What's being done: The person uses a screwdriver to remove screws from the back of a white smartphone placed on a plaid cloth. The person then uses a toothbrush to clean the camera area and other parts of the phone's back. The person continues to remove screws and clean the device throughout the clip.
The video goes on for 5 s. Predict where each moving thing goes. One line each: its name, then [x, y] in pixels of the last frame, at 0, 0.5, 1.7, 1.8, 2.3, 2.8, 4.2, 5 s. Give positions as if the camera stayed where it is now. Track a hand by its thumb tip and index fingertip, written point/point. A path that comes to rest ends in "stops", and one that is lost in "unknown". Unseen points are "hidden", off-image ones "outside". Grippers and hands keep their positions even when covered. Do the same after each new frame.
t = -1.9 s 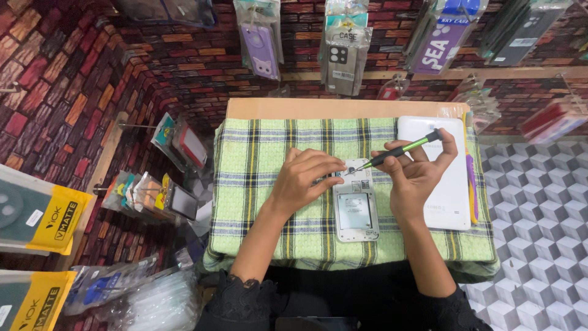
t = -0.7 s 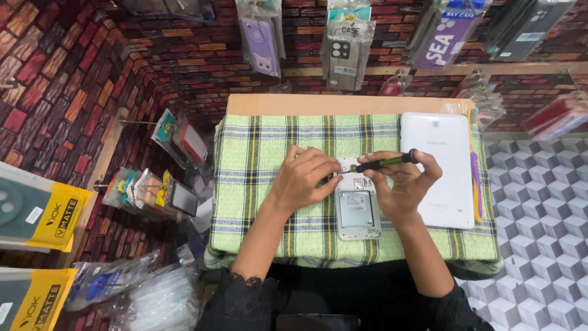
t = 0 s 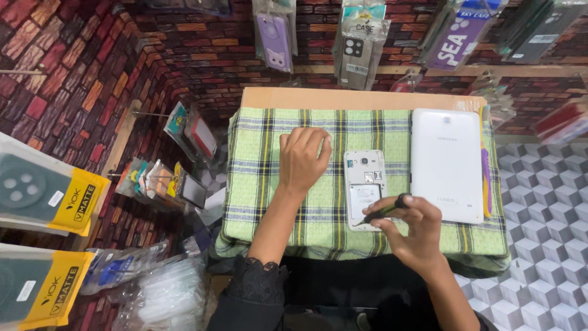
green and black screwdriver: [384, 211] [378, 214] [410, 173] [410, 174] [406, 175] [406, 178] [391, 221] [359, 224]
left hand: [327, 139]/[326, 139] [327, 136]/[324, 135] [356, 188]/[355, 183] [357, 188]/[355, 183] [357, 192]/[356, 184] [356, 189]/[351, 186] [338, 148]/[335, 153] [316, 143]/[324, 141]
right hand: [375, 219]/[404, 195] [369, 224]/[389, 204] [394, 178]/[444, 163] [394, 179]/[443, 164] [391, 180]/[441, 165] [389, 182]/[437, 171] [384, 226]/[416, 212] [349, 237]/[362, 219]

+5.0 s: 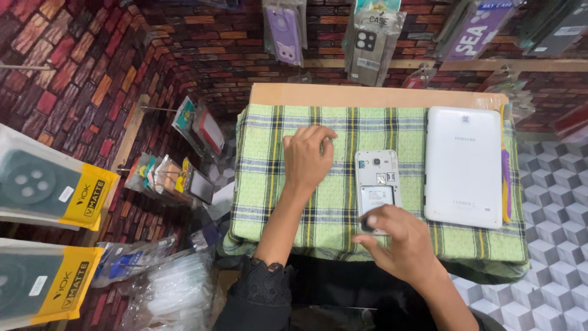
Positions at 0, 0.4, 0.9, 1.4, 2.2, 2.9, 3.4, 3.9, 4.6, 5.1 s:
green and black screwdriver: [368, 223] [389, 217] [382, 229] [385, 221] [381, 222] [381, 219] [374, 223] [409, 197] [403, 234] [413, 216]
white smartphone with open back: [378, 191] [378, 191] [378, 191] [378, 191] [378, 191] [378, 191] [378, 191] [378, 191] [378, 191] [360, 180]
left hand: [325, 139]/[333, 138] [337, 150]/[344, 146] [338, 153]/[340, 153] [329, 161]/[332, 160] [328, 140]/[322, 136] [328, 140]/[324, 138] [331, 144]/[330, 140] [341, 153]/[341, 147] [340, 149]/[340, 141] [327, 134]/[326, 130]
right hand: [358, 237]/[372, 219] [381, 231]/[407, 212] [376, 229]/[399, 224] [370, 225]/[401, 216] [367, 227]/[395, 218] [370, 236]/[395, 218] [366, 227]/[385, 214] [389, 201]/[436, 188] [394, 237]/[422, 235] [398, 223]/[434, 215]

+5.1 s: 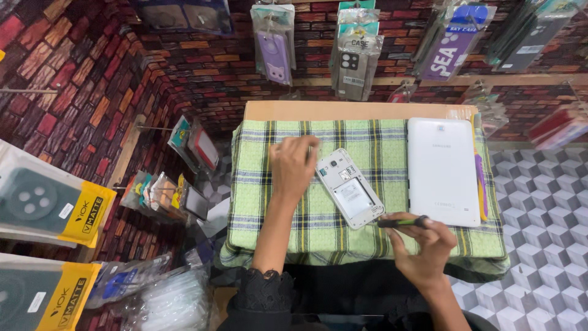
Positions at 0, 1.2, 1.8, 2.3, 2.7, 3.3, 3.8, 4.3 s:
green and black screwdriver: [402, 222] [373, 213] [375, 219] [374, 207] [504, 132] [496, 114] [490, 110] [487, 111]
white smartphone with open back: [350, 188] [368, 183] [366, 169] stops
green plaid cloth: [361, 190] [361, 190] [361, 190] [361, 173] stops
left hand: [318, 148]/[316, 143] [301, 139]/[298, 136] [297, 126]/[301, 117] [298, 104]/[301, 101] [294, 112]/[296, 106] [299, 103]/[305, 96] [298, 102]/[303, 100] [343, 129]/[345, 107]
right hand: [389, 230]/[421, 220] [372, 222]/[373, 205] [386, 217]/[372, 196] [383, 211]/[369, 188] [489, 123]/[501, 129] [483, 102]/[492, 106] [472, 109]/[489, 100] [454, 124]/[525, 86]

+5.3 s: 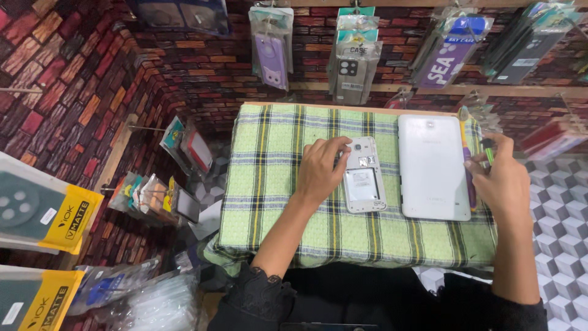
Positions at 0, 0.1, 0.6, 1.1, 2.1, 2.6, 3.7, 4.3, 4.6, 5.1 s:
green and black screwdriver: [489, 154] [490, 156] [410, 163] [419, 160] [405, 173] [388, 193] [386, 200] stops
yellow and purple toothbrush: [469, 164] [469, 166] [396, 168] stops
left hand: [348, 155]/[348, 142] [347, 155]/[347, 142] [347, 155]/[347, 141] [359, 169]/[360, 153] [361, 179]/[361, 143] [335, 149]/[333, 131] [316, 154]/[318, 146] [322, 161]/[319, 159] [318, 151]/[315, 150] [322, 152]/[318, 145]
right hand: [470, 164]/[494, 137] [470, 164]/[496, 137] [394, 172]/[410, 143] [415, 159]/[443, 149] [391, 177]/[433, 173] [379, 201]/[410, 181] [375, 214]/[402, 187] [374, 208]/[393, 184] [377, 215]/[390, 191] [371, 215]/[389, 184]

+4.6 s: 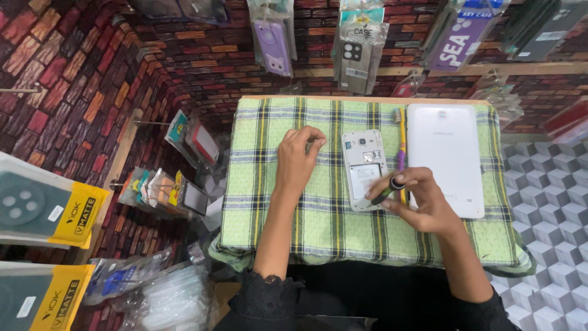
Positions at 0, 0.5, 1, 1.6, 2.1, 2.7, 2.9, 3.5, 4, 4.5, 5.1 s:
green and black screwdriver: [386, 190] [390, 189] [388, 187] [393, 187] [388, 189] [422, 177] [422, 179] [422, 181] [419, 180] [411, 193] [405, 195]
left hand: [323, 140]/[320, 139] [327, 141]/[323, 134] [324, 141]/[324, 131] [325, 142]/[324, 131] [332, 144]/[330, 136] [365, 181]/[367, 147] [364, 178]/[365, 138] [366, 178]/[368, 138] [363, 167]/[363, 134] [316, 134]/[316, 125] [309, 133]/[308, 124]
right hand: [385, 206]/[398, 181] [378, 205]/[397, 173] [386, 201]/[405, 176] [377, 203]/[403, 170] [381, 206]/[401, 175] [400, 179]/[458, 174] [400, 180]/[455, 176] [401, 183]/[455, 178] [399, 186]/[448, 176] [399, 201]/[422, 182] [393, 200]/[415, 184]

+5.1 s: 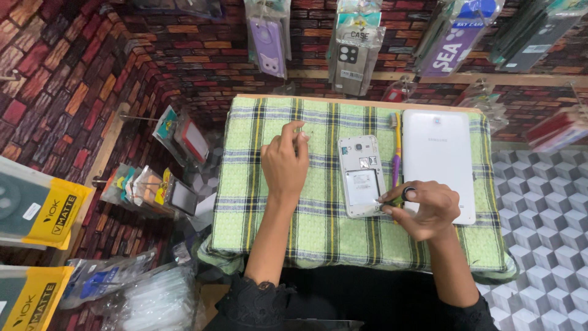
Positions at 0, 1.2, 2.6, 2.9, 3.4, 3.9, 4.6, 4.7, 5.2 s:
green and black screwdriver: [397, 199] [401, 197] [398, 195] [403, 198] [396, 198] [396, 196] [396, 198] [395, 200] [390, 182]
left hand: [302, 134]/[302, 125] [312, 168]/[308, 157] [311, 138]/[313, 127] [309, 136]/[304, 136] [309, 138]/[303, 134] [312, 140]/[312, 134] [327, 150]/[328, 141] [327, 151]/[330, 143] [351, 179]/[352, 162]
right hand: [385, 204]/[407, 188] [386, 203]/[422, 190] [385, 205]/[416, 191] [388, 205]/[422, 195] [382, 200]/[414, 188] [381, 206]/[414, 190] [380, 204]/[414, 190] [380, 206]/[412, 191] [371, 182]/[417, 183]

